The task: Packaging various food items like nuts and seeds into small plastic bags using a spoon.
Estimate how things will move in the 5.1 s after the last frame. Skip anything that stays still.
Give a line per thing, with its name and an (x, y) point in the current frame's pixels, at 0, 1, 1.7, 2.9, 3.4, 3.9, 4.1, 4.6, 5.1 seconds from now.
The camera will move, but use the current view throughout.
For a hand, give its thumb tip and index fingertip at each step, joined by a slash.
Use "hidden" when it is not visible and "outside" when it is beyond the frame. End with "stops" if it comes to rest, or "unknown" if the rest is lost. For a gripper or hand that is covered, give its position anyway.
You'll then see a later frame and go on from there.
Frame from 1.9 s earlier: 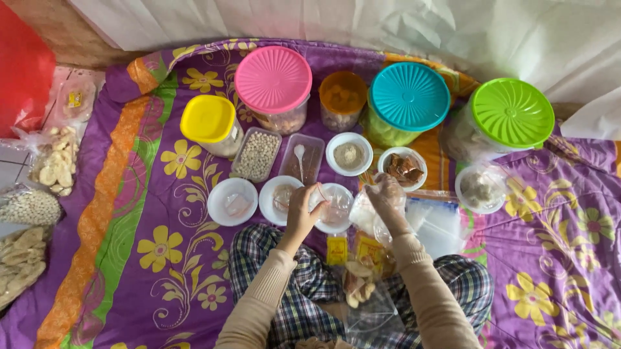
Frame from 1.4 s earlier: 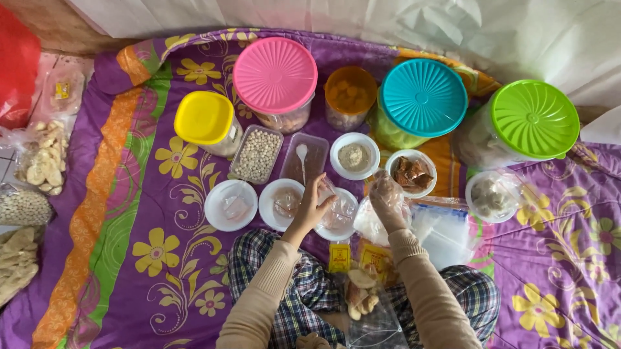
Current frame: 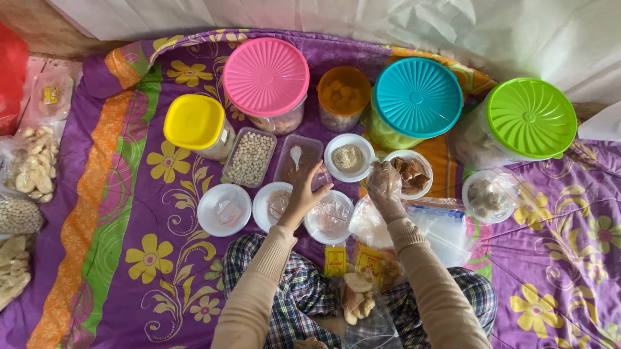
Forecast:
small clear zip bag with pale slices: (321, 176) (338, 162) (341, 160) (345, 160) (345, 159) (348, 151) (346, 151) (338, 156) (328, 157)
left hand: (334, 187)/(323, 160) (342, 174)/(338, 154) (343, 167)/(342, 148) (347, 168)/(344, 148) (352, 165)/(345, 147) (350, 160)/(343, 142) (349, 161)/(342, 141) (348, 160)/(337, 141) (335, 161)/(324, 143)
right hand: (373, 167)/(373, 168) (399, 157)/(393, 158) (408, 148)/(400, 152) (393, 137)/(388, 146) (378, 132)/(375, 138) (357, 144)/(358, 143) (359, 144)/(357, 140) (388, 132)/(384, 131) (387, 153)/(381, 155)

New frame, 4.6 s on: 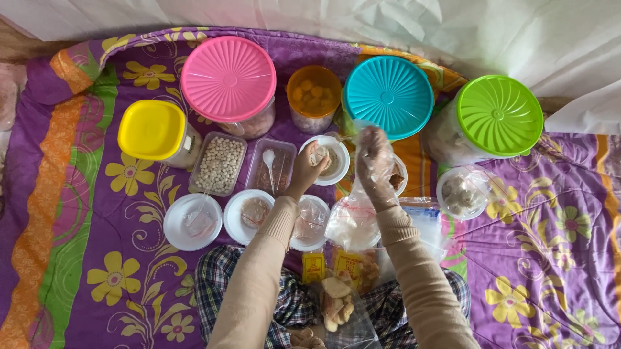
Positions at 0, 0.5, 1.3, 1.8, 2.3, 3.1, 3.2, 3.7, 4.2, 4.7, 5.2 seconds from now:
small clear zip bag with pale slices: (318, 154) (308, 156) (312, 157) (317, 158) (322, 157) (312, 155) (310, 156) (312, 162) (323, 245) (318, 287) (327, 309)
left hand: (328, 158)/(316, 140) (315, 160)/(303, 141) (320, 165)/(313, 143) (320, 166)/(319, 144) (326, 164)/(321, 143) (322, 158)/(310, 138) (321, 156)/(309, 139) (308, 165)/(308, 140) (317, 252)/(324, 210) (316, 313)/(312, 269) (339, 328)/(315, 290)
right hand: (366, 130)/(363, 129) (367, 150)/(361, 153) (379, 156)/(374, 153) (388, 149)/(379, 151) (356, 143)/(351, 143) (385, 153)/(375, 155) (370, 159)/(364, 160) (350, 182)/(363, 172) (331, 266)/(334, 258) (331, 302)/(320, 308) (324, 329)/(333, 310)

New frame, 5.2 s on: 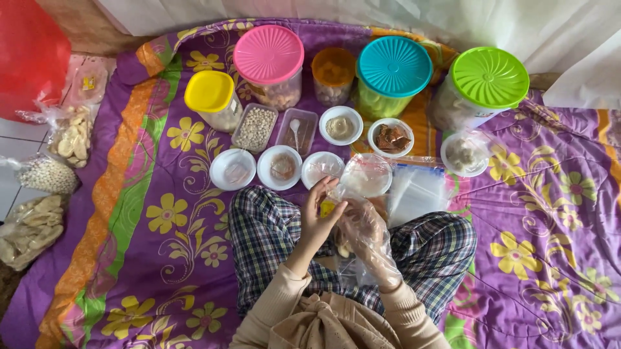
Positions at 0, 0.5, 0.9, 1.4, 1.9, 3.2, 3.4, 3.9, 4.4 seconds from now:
left hand: (346, 203)/(328, 175) (340, 201)/(335, 185) (339, 197)/(337, 190) (340, 196)/(337, 189) (338, 196)/(336, 193) (337, 190)/(339, 188) (341, 193)/(341, 192) stops
right hand: (335, 217)/(343, 205) (346, 199)/(351, 198) (336, 202)/(343, 191) (335, 196)/(345, 190) (342, 196)/(345, 195) (344, 191)/(346, 187) (348, 190)/(349, 188) (343, 196)/(346, 195) (342, 199)/(345, 197)

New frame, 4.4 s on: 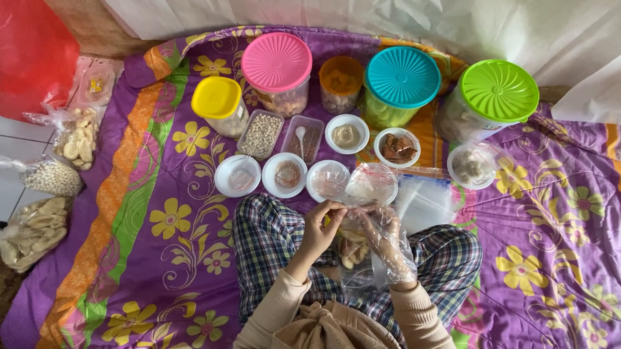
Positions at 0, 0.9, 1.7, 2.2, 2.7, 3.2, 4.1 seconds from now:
small clear zip bag with pale slices: (352, 213) (351, 214) (352, 216) (350, 216) (355, 228) hidden hidden
left hand: (345, 210)/(346, 210) (344, 208)/(345, 210) (343, 209)/(344, 212) (342, 209)/(342, 213) (353, 222)/(354, 218) (325, 222)/(331, 214) (240, 184)/(238, 174)
right hand: (350, 215)/(353, 213) (348, 211)/(351, 210) (347, 215)/(350, 212) (348, 216)/(351, 213) (359, 220)/(356, 212) (371, 224)/(370, 219) (376, 209)/(382, 208)

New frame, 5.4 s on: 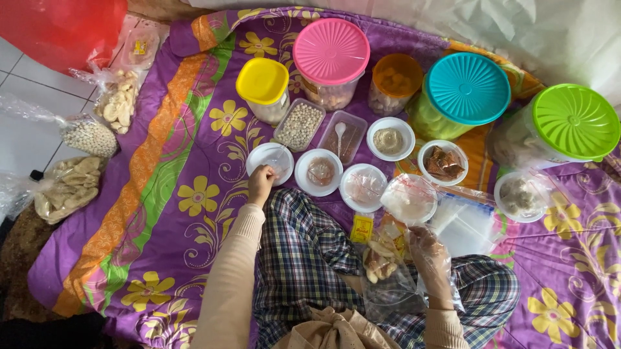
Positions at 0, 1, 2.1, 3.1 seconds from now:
small empty clear zip bag: (276, 166) (316, 181) (368, 204) (382, 224)
left hand: (277, 175)/(274, 174) (293, 181)/(295, 183) (379, 238)/(370, 207) (377, 240)/(381, 216)
right hand: (413, 234)/(408, 230) (397, 224)/(397, 219) (389, 243)/(390, 239) (384, 239)/(381, 228)

